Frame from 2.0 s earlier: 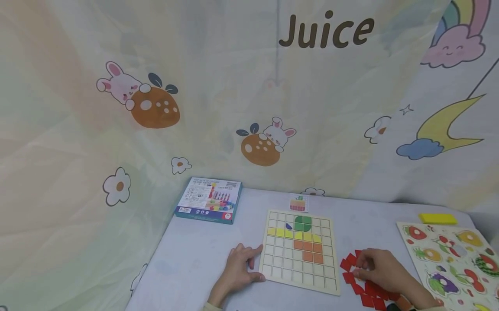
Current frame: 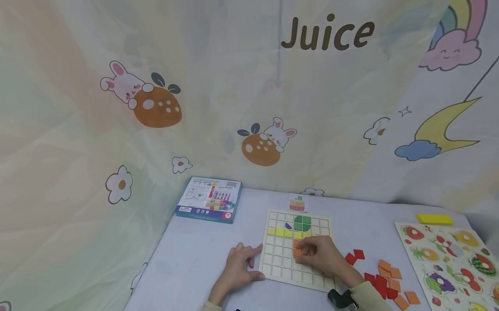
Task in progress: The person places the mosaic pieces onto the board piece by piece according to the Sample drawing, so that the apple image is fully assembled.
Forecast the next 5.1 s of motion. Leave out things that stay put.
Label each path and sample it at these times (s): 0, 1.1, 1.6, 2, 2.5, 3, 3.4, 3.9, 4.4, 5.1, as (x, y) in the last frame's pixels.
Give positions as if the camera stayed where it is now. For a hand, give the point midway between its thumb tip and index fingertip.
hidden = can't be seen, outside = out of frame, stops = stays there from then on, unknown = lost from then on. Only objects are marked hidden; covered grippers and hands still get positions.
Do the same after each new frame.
orange square mosaic tile: (384, 264) (384, 264) (384, 264) (383, 262) (364, 243) (320, 237) (297, 241) (290, 243) stops
right hand: (297, 256) (310, 249) (379, 259) (382, 263) (364, 243) (322, 240) (298, 242) (291, 245) (290, 244) (351, 244)

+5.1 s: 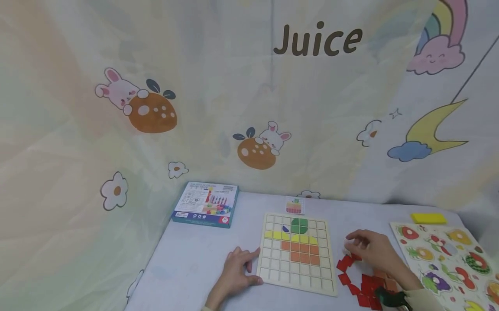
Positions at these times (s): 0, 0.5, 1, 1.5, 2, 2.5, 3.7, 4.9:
orange square mosaic tile: (380, 272) (380, 272) (372, 267) (337, 249) (297, 247) (286, 253) stops
right hand: (348, 245) (380, 273) (370, 269) (337, 250) (301, 250) (287, 255) (308, 249) (388, 279)

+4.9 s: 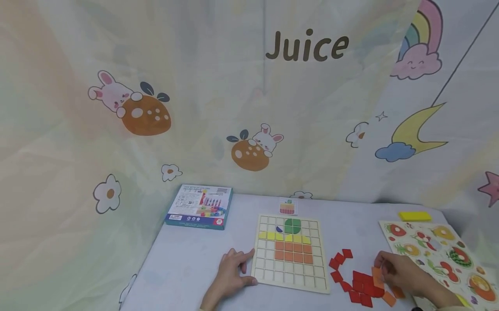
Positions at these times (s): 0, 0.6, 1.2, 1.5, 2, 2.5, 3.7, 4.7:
orange square mosaic tile: (377, 273) (367, 254) (316, 240) (295, 243) (279, 244) (271, 245) stops
right hand: (378, 276) (364, 253) (318, 240) (296, 244) (279, 245) (271, 247) (271, 248) (276, 242)

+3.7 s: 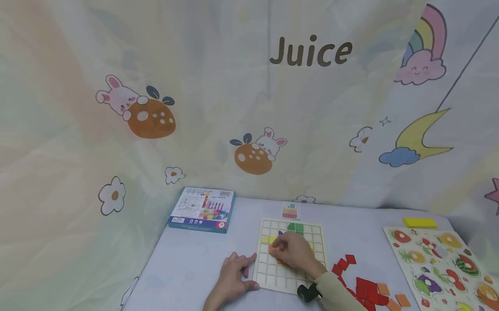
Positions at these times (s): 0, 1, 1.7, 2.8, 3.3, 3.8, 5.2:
orange square mosaic tile: (383, 289) (383, 289) (383, 289) (378, 267) (332, 251) (289, 248) (272, 258)
right hand: (273, 252) (278, 246) (378, 267) (372, 273) (333, 253) (289, 250) (274, 261)

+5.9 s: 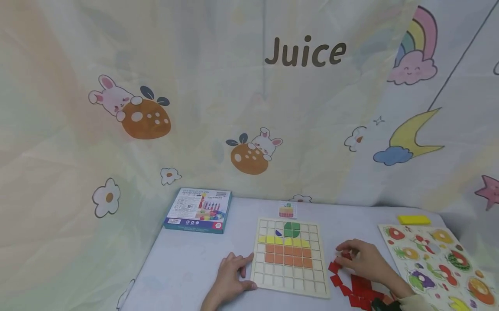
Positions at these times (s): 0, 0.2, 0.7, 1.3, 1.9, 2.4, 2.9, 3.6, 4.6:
orange square mosaic tile: (388, 301) (388, 301) (388, 301) (387, 293) (348, 258) (301, 246) (275, 239) (261, 247) (261, 247)
right hand: (338, 257) (366, 266) (388, 299) (385, 292) (350, 260) (301, 248) (274, 242) (262, 249) (265, 246)

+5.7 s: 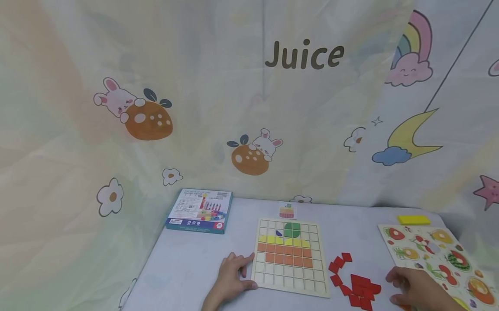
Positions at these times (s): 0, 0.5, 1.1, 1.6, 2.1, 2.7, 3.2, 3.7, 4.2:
orange square mosaic tile: (405, 306) (405, 306) (388, 279) (325, 259) (289, 244) (261, 255) stops

